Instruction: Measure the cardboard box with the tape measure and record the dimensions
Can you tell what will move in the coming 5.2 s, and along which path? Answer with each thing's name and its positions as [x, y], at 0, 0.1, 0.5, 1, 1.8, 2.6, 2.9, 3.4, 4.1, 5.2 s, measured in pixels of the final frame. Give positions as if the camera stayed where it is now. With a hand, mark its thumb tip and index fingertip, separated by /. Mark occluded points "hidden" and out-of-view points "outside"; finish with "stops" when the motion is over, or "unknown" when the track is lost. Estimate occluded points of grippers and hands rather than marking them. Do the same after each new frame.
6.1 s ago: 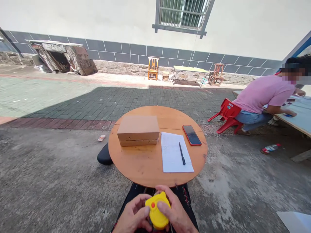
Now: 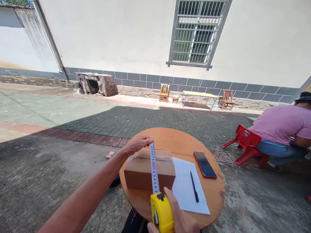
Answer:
yellow tape measure: [162, 212] [160, 207] [153, 214] [155, 201] [154, 195] [170, 192] [157, 165] [150, 153] [152, 158] [152, 177]
brown cardboard box: [150, 170] [149, 170] [148, 171] [148, 170] [149, 166] [148, 149] stops
left hand: [154, 142]/[151, 147] [157, 145]/[153, 150] [154, 147]/[151, 152] [153, 143]/[153, 149] [140, 173]/[146, 167] [142, 144]/[144, 140] [139, 150]/[138, 144] [140, 150]/[139, 144] stops

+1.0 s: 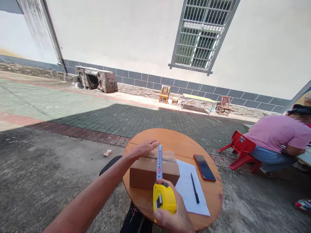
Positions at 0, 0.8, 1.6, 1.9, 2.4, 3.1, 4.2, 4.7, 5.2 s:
yellow tape measure: [164, 199] [163, 194] [177, 192] [163, 165] [155, 153] [157, 158] [159, 177] outside outside
brown cardboard box: [154, 170] [154, 166] [151, 149] stops
left hand: [159, 143]/[159, 149] [146, 172]/[151, 167] [146, 144]/[148, 140] [142, 149]/[141, 143] [143, 150]/[143, 143] [142, 149]/[143, 143] [143, 148]/[144, 142] [146, 169]/[146, 169] [156, 217]/[157, 218]
right hand: [157, 215]/[156, 183] [160, 196]/[159, 180] [174, 197]/[171, 177] [159, 166]/[159, 158] [152, 148]/[153, 152] [155, 153]/[154, 155] [154, 184]/[154, 168] outside/[157, 215] outside/[160, 216]

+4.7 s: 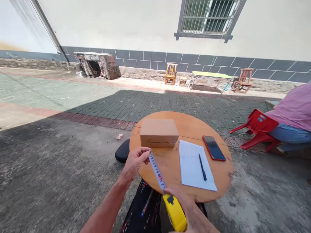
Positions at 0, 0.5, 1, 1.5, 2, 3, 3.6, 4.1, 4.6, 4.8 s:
yellow tape measure: [175, 212] [173, 205] [162, 172] [151, 156] [150, 157] [156, 164] stops
black pen: [202, 167] [202, 167] [202, 167] [202, 167] [202, 167] [211, 159] [234, 185] [227, 181] [210, 166] [211, 166]
left hand: [152, 150]/[152, 150] [163, 191]/[165, 191] [149, 194]/[151, 193] [137, 185]/[138, 181] [154, 158]/[147, 149] [142, 144]/[137, 137] [146, 137]/[140, 129] [190, 178]/[197, 179] [191, 176]/[196, 175] [192, 176]/[196, 174]
right hand: outside/[163, 190] [176, 223]/[167, 191] [160, 183]/[159, 161] [154, 164]/[157, 151] [206, 170]/[209, 169] [204, 160]/[206, 152] [223, 172]/[220, 176] [212, 169]/[210, 171] [200, 159]/[198, 162] [200, 159]/[198, 161]

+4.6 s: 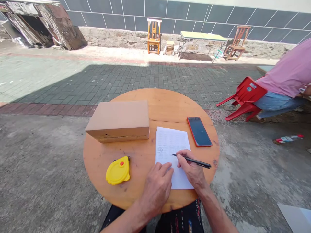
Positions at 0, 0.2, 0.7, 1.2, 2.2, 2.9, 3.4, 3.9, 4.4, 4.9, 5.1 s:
right hand: [179, 154]/[177, 157] [179, 154]/[177, 156] [178, 154]/[176, 156] [176, 156]/[175, 160] [174, 157]/[172, 162] [177, 156]/[174, 161] [176, 157]/[173, 161] [176, 157]/[173, 161] [177, 157]/[174, 162] stops

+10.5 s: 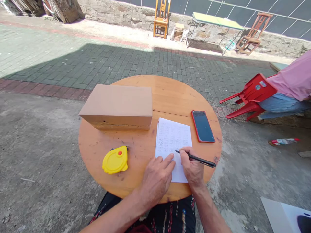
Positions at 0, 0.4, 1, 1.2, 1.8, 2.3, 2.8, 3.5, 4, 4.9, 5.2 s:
yellow tape measure: [115, 160] [115, 160] [115, 160] [115, 160] [115, 160] [115, 160] [115, 160] [108, 208] outside outside [173, 166]
black pen: [196, 159] [194, 158] [193, 158] [195, 158] [198, 160] [187, 167] stops
left hand: [167, 169]/[174, 166] [167, 169]/[174, 166] [168, 169]/[174, 166] [168, 169]/[174, 166] [167, 169]/[173, 168] [168, 174]/[172, 177] [103, 217]/[115, 212] outside/[96, 198] outside/[119, 216] [58, 220]/[62, 223] [30, 139]/[47, 144]
right hand: [182, 150]/[179, 154] [181, 150]/[178, 153] [182, 150]/[178, 154] [182, 150]/[179, 155] [193, 148]/[190, 138] [199, 164]/[190, 152] [150, 173]/[147, 160] outside/[105, 191] outside/[108, 232] outside/[154, 218] [168, 177]/[173, 151]

